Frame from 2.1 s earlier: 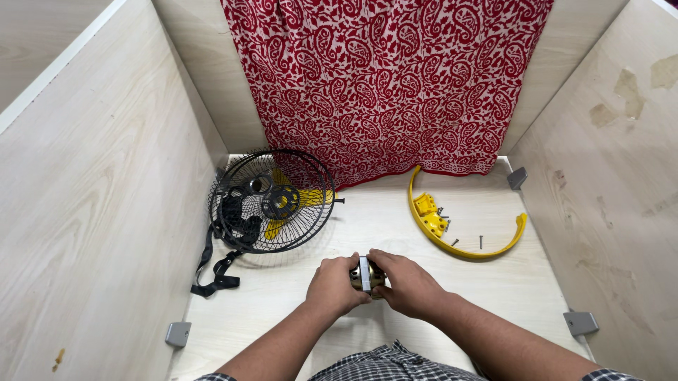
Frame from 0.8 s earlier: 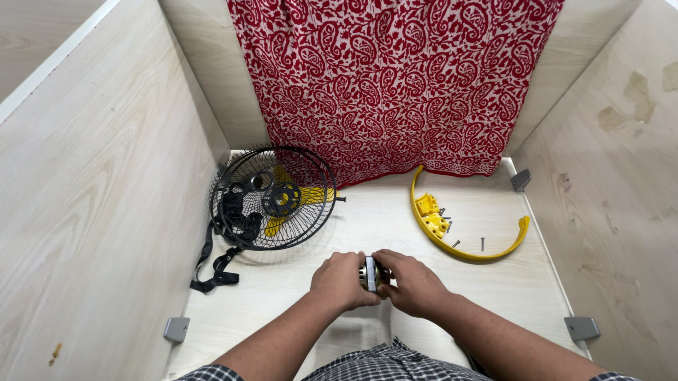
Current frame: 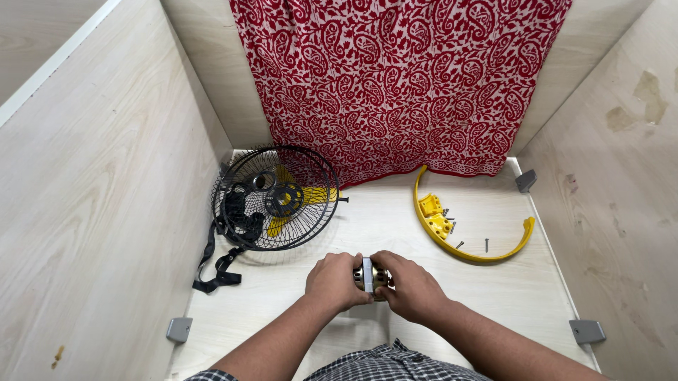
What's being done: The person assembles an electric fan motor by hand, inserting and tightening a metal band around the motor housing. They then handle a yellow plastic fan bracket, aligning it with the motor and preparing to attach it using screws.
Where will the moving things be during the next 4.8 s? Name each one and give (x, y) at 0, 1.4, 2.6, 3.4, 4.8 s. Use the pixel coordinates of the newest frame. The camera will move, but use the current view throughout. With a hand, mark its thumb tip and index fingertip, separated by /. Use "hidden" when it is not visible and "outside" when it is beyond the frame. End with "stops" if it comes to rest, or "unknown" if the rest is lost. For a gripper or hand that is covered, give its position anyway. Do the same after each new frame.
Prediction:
metal fan motor: (368, 275) (368, 276) (368, 278) (361, 275) (353, 274)
left hand: (370, 304)/(360, 272) (372, 305)/(363, 269) (345, 282)/(340, 284) (359, 286)/(349, 274) (358, 280)/(346, 277)
right hand: (378, 292)/(373, 262) (381, 294)/(374, 261) (384, 290)/(377, 255) (364, 286)/(362, 257) (365, 274)/(360, 270)

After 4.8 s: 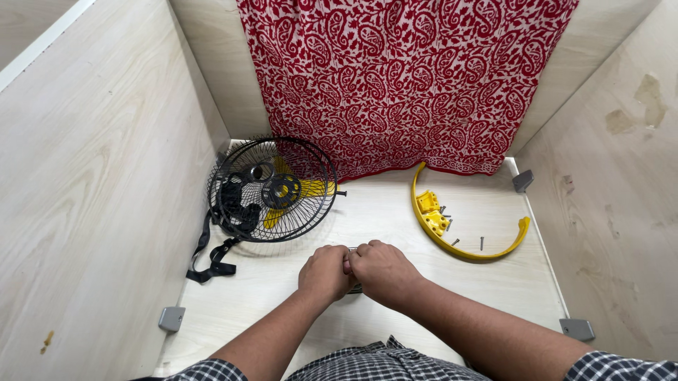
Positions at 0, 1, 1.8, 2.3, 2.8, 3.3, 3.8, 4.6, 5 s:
metal fan motor: (352, 269) (354, 272) (355, 272) (362, 267) (363, 248) (359, 231) (354, 215) (349, 208) (349, 208)
left hand: (356, 275)/(344, 272) (354, 280)/(351, 276) (358, 280)/(352, 276) (378, 294)/(356, 266) (376, 272)/(350, 247) (372, 253)/(349, 229) (366, 235)/(345, 207) (350, 227)/(341, 227) (363, 238)/(350, 242)
right hand: (364, 269)/(359, 265) (361, 272)/(363, 270) (365, 274)/(370, 274) (367, 268)/(364, 265) (410, 276)/(411, 259) (442, 258)/(444, 245) (437, 237)/(435, 210) (447, 231)/(442, 196) (430, 230)/(429, 207)

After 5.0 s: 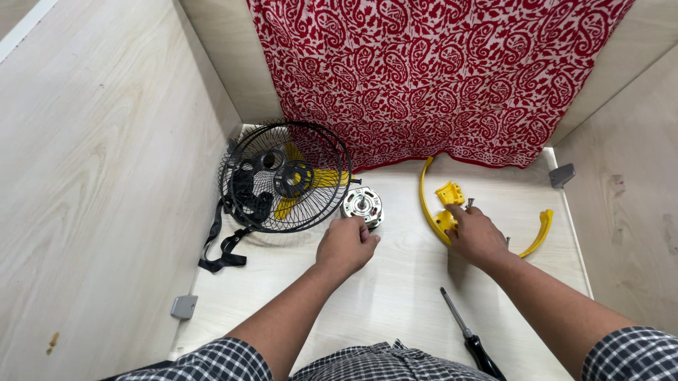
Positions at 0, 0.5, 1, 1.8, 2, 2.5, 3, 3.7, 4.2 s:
curved yellow bracket: (448, 242) (448, 242) (448, 242) (448, 242) (448, 242) (448, 242) (464, 248) (462, 258) (465, 300)
yellow plastic clamp half: (446, 221) (444, 222) (458, 214) (405, 243) (401, 246) (389, 255) (384, 254) (385, 250) (377, 227)
left hand: (377, 240)/(364, 243) (381, 254)/(366, 256) (383, 254)/(369, 258) (400, 249)/(383, 236) (394, 247)/(388, 240) (382, 252)/(380, 244) (391, 241)/(382, 248) (386, 234)/(379, 232) (368, 210)/(373, 203)
right hand: (450, 233)/(450, 207) (453, 236)/(441, 212) (455, 224)/(460, 206) (414, 247)/(404, 227) (410, 248)/(403, 226) (445, 255)/(451, 235) (461, 252)/(462, 245) (450, 251)/(458, 247) (452, 278)/(455, 271)

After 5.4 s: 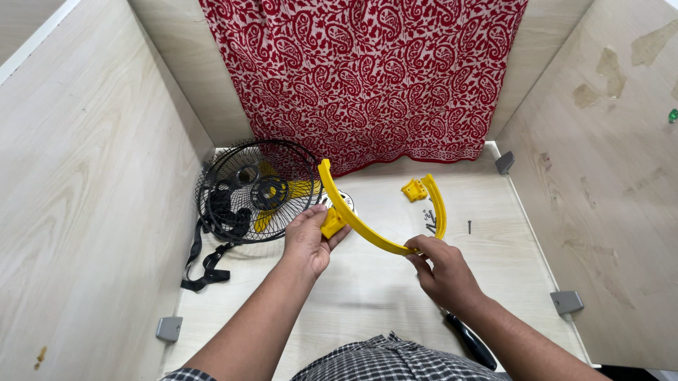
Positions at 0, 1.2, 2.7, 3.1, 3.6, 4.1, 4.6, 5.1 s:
curved yellow bracket: (395, 249) (398, 247) (395, 243) (396, 243) (392, 247) (387, 246) (385, 242) (373, 232)
yellow plastic clamp half: (333, 222) (327, 207) (331, 231) (337, 236) (340, 245) (342, 253) (336, 240) (330, 233)
left hand: (323, 209)/(325, 208) (302, 191)/(327, 189) (355, 223)/(348, 224) (355, 223)/(349, 227) (347, 220)/(352, 232) (347, 230)/(354, 235) (338, 210)/(343, 219) (327, 197)/(333, 215)
right hand: (409, 258)/(408, 250) (410, 256)/(406, 248) (422, 244)/(414, 238) (423, 243)/(413, 238) (420, 248)/(409, 243) (417, 243)/(407, 239) (408, 247)/(401, 240) (414, 243)/(414, 222)

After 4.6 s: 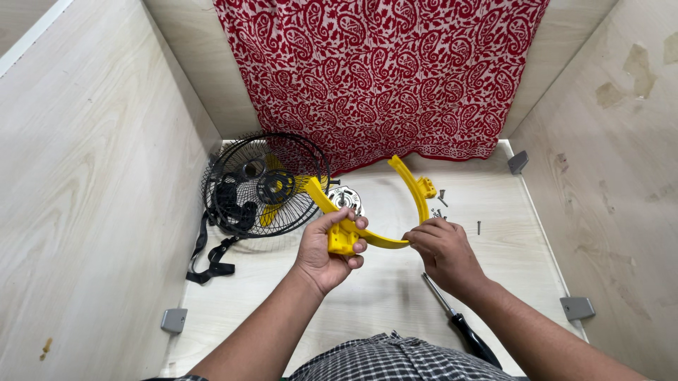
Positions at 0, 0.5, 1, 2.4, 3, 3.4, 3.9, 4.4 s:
curved yellow bracket: (392, 243) (382, 235) (383, 240) (381, 233) (387, 238) (384, 236) (360, 202) (361, 199)
yellow plastic clamp half: (341, 239) (336, 232) (337, 240) (331, 237) (345, 238) (356, 234) (365, 227) (371, 231)
yellow plastic clamp half: (426, 188) (426, 188) (426, 188) (415, 182) (402, 202) (393, 197) (393, 200) (385, 217)
left hand: (344, 209)/(348, 218) (333, 196)/(339, 213) (336, 204)/(339, 224) (325, 205)/(333, 223) (342, 203)/(346, 220) (365, 210)/(360, 208) (381, 215)/(378, 203) (371, 211)/(383, 199)
right hand: (414, 247)/(407, 239) (421, 243)/(421, 221) (420, 236)/(422, 212) (422, 191)/(426, 191) (409, 205)/(409, 203) (402, 201)/(411, 180) (395, 210)/(402, 190) (383, 226)/(389, 207)

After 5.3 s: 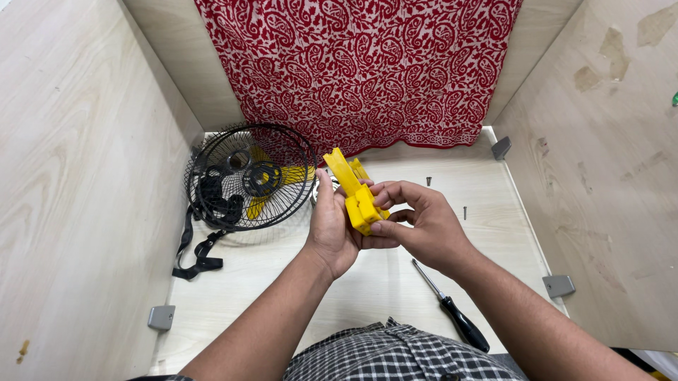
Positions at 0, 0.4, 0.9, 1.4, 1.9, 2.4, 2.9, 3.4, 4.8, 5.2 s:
curved yellow bracket: (349, 181) (345, 182) (359, 163) (356, 187) (358, 192) (358, 195) (319, 199) (300, 206) (282, 188) (283, 188)
yellow plastic clamp half: (357, 214) (360, 214) (378, 197) (397, 200) (407, 200) (434, 191) (407, 208) (391, 211) stops
yellow plastic clamp half: (370, 207) (373, 208) (392, 190) (409, 193) (416, 195) (431, 185) (406, 200) (391, 205) stops
left hand: (315, 171)/(373, 184) (364, 183)/(377, 187) (330, 152)/(393, 167) (368, 159)/(414, 175) (398, 162)/(416, 175) (381, 182)/(378, 209) (390, 196)/(391, 218) (380, 196)/(380, 203) (369, 204)/(391, 194) (371, 210)/(387, 200)
right hand: (373, 228)/(378, 210) (378, 225)/(378, 205) (375, 218)/(399, 186) (389, 210)/(412, 181) (399, 209)/(423, 184) (424, 185)/(443, 180) (407, 193)/(405, 199) (393, 202)/(392, 201) (400, 187)/(384, 198) (401, 189)/(383, 200)

